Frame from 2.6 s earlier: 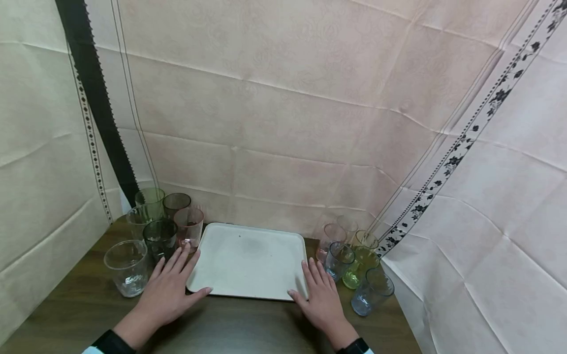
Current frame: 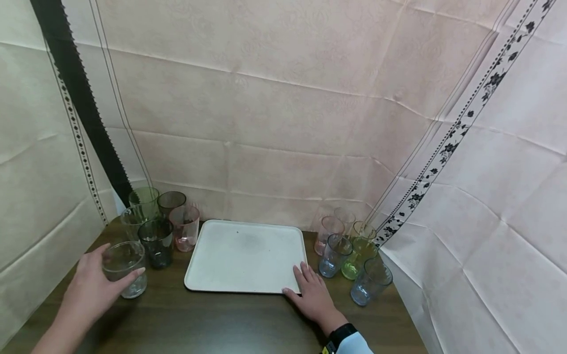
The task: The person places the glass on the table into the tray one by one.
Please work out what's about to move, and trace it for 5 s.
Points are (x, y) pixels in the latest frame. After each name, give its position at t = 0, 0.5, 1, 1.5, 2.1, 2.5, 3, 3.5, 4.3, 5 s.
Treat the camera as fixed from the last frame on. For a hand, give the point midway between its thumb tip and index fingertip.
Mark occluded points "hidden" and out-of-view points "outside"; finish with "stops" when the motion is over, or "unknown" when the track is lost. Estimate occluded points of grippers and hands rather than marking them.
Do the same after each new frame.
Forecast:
clear glass: (127, 269) (127, 270) (144, 271) (175, 266) (201, 255) (215, 238) (218, 221) (220, 214) stops
left hand: (120, 255) (122, 255) (140, 255) (173, 252) (201, 241) (212, 225) (218, 208) (220, 199) stops

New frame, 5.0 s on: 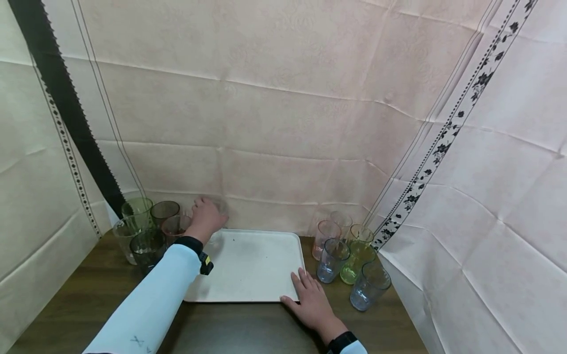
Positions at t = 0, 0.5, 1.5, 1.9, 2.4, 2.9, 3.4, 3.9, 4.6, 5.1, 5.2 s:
dark grey glass: (148, 250) (148, 250) (148, 250) (150, 255) (151, 254) (150, 254) (150, 255) (163, 253) (189, 250) (202, 249) (204, 249)
left hand: (212, 207) (198, 203) (135, 246) (140, 249) (143, 249) (142, 250) (141, 250) (154, 246) (182, 244) (195, 244) (197, 244)

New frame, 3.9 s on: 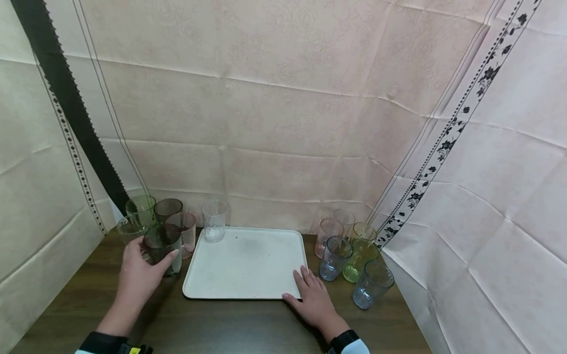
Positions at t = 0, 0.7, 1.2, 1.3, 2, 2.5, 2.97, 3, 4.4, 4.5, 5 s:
dark grey glass: (165, 250) (190, 248) (203, 246) (205, 246) (209, 241) stops
left hand: (157, 243) (184, 241) (197, 242) (199, 241) (204, 237) (205, 237) (205, 237) (205, 237) (178, 251) (172, 254) (163, 255)

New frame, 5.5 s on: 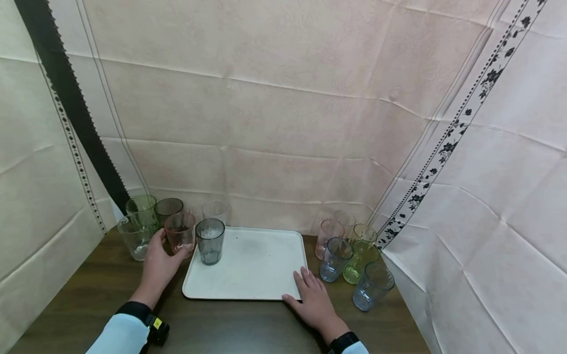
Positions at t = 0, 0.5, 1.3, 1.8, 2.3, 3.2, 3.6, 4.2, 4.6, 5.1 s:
pink glass: (181, 236) (181, 236) (175, 243) (169, 252) (187, 258) (204, 265) stops
left hand: (173, 237) (177, 233) (169, 241) (164, 252) (182, 257) (198, 266) (199, 266) (199, 269) (201, 271) (201, 273)

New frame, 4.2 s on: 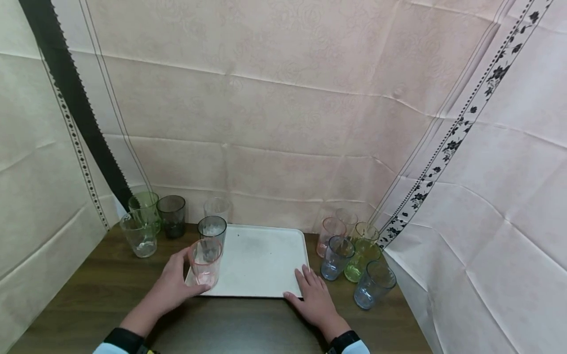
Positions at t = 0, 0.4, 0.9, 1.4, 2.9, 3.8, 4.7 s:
blue glass: (375, 285) (375, 285) (375, 285) (375, 285) (374, 283) (356, 283) (285, 276)

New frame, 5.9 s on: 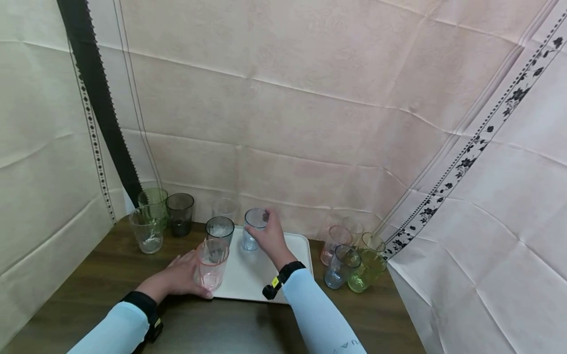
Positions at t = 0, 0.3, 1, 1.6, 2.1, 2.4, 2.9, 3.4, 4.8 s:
right hand: (254, 217) (251, 215) (248, 210) (248, 211) (266, 234) (287, 259) (324, 287) (356, 293) (373, 264)

